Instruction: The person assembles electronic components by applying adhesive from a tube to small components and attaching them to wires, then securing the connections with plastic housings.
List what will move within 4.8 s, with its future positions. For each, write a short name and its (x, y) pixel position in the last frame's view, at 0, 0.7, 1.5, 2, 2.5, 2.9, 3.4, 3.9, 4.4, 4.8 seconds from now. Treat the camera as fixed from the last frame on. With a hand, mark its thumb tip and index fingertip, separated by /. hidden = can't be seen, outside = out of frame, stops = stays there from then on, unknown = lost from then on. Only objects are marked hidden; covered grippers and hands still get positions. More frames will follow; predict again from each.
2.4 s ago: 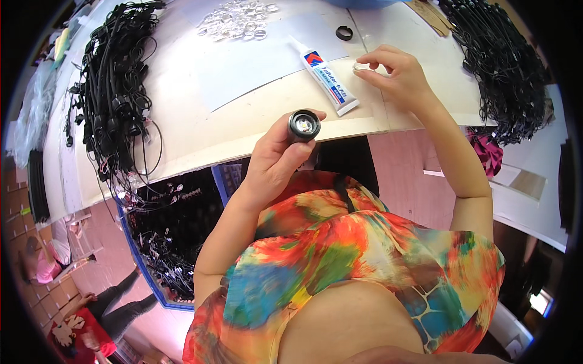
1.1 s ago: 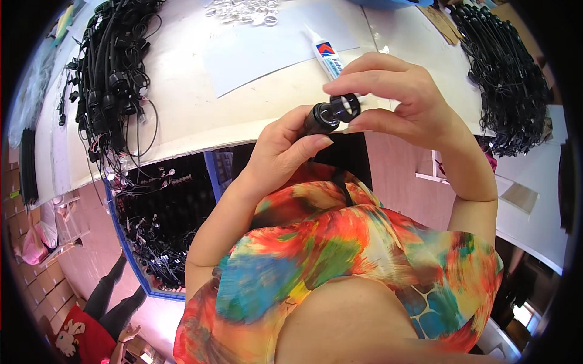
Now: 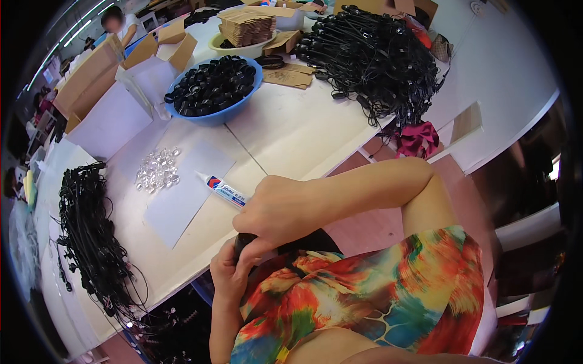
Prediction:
black gooseneck lamp with cable: (244, 246) (207, 237) hidden hidden hidden hidden hidden hidden hidden hidden
black plastic ring cap: (244, 240) (157, 224) hidden hidden hidden hidden hidden hidden hidden hidden
left hand: (252, 250)/(249, 239) (183, 235)/(189, 213) (192, 242)/(189, 231) (181, 252)/(178, 244) unknown
right hand: (253, 259)/(251, 229) (252, 239)/(241, 220) (400, 5)/(399, 3) (300, 55)/(297, 54) (294, 59)/(292, 60) (296, 48)/(293, 46) outside (272, 6)/(270, 3) (228, 255)/(218, 264) (199, 245)/(190, 251)

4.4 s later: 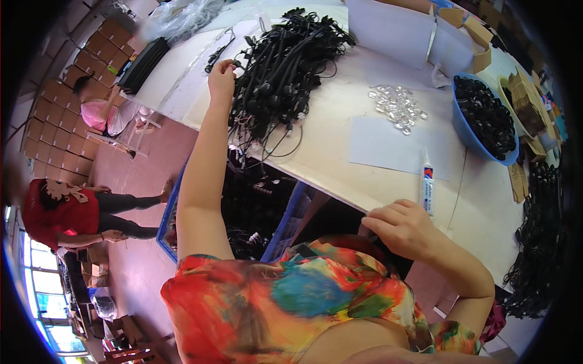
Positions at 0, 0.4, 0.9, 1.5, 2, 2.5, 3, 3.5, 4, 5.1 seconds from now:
black gooseneck lamp with cable: hidden (294, 52) (285, 50) (298, 44) (245, 4) (375, 210) (366, 221) (361, 218) (350, 210) (360, 234)
left hand: (234, 67)/(235, 60) (283, 78)/(274, 78) (266, 69)/(263, 70) (297, 49)/(290, 52) (245, 11)/(256, 8) (346, 190)/(354, 181) (295, 151)/(344, 139) (361, 186)/(369, 156) (339, 184)/(349, 145) (377, 259)/(389, 240)
right hand: (383, 224)/(373, 220) (374, 190)/(366, 186) (374, 191)/(367, 187) (372, 193)/(367, 189) (412, 167)/(409, 152) (387, 242)/(395, 230) (370, 251)/(371, 250) (363, 248)/(369, 234) (366, 242)/(366, 236) (366, 236)/(367, 230)

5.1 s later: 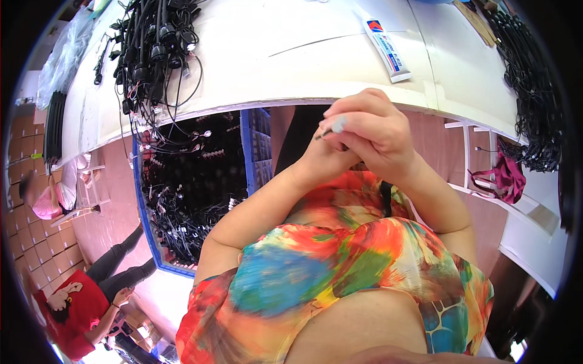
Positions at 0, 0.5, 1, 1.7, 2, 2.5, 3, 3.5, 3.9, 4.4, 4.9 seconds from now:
black gooseneck lamp with cable: (330, 133) (324, 130) (344, 136) (346, 134) (344, 122) (343, 122) (344, 120) (376, 118) (300, 102) (319, 98) (319, 128)
white and blue adhesive tube: (386, 49) (386, 49) (386, 49) (386, 49) (386, 49) (386, 49) (386, 49) (386, 49) (386, 49) (398, 52) (419, 166)
left hand: (369, 154)/(371, 125) (323, 109)/(316, 111) (328, 138)/(328, 135) (337, 130)/(337, 132) (336, 121)/(337, 123) (333, 118)/(337, 120) (336, 123)/(338, 121) (378, 137)/(376, 115) (331, 99)/(322, 98) (352, 110)/(333, 102) (348, 141)/(334, 134)
right hand: (339, 130)/(334, 121) (333, 134)/(337, 132) (364, 135)/(359, 125) (357, 140)/(353, 132) (358, 135)/(355, 124) (363, 134)/(355, 125) (359, 124)/(352, 114) (404, 119)/(404, 111) (396, 77)/(392, 64) (378, 33)/(394, 41) (395, 148)/(412, 158)

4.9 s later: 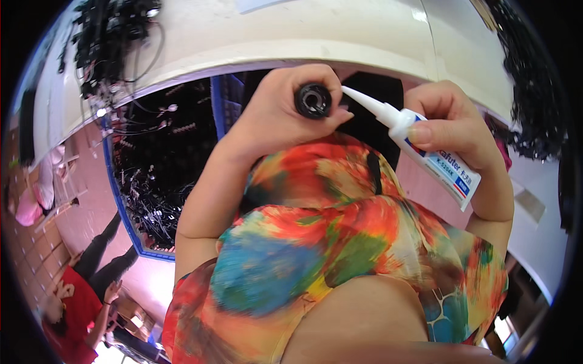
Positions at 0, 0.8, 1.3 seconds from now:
black gooseneck lamp with cable: (312, 100) (334, 119) (333, 116)
white and blue adhesive tube: (432, 155) (423, 174) (427, 174)
left hand: (346, 117)/(330, 108) (355, 137)/(351, 125) (353, 135)/(349, 121)
right hand: (409, 133)/(423, 145) (394, 147)/(405, 166) (393, 145)/(397, 164)

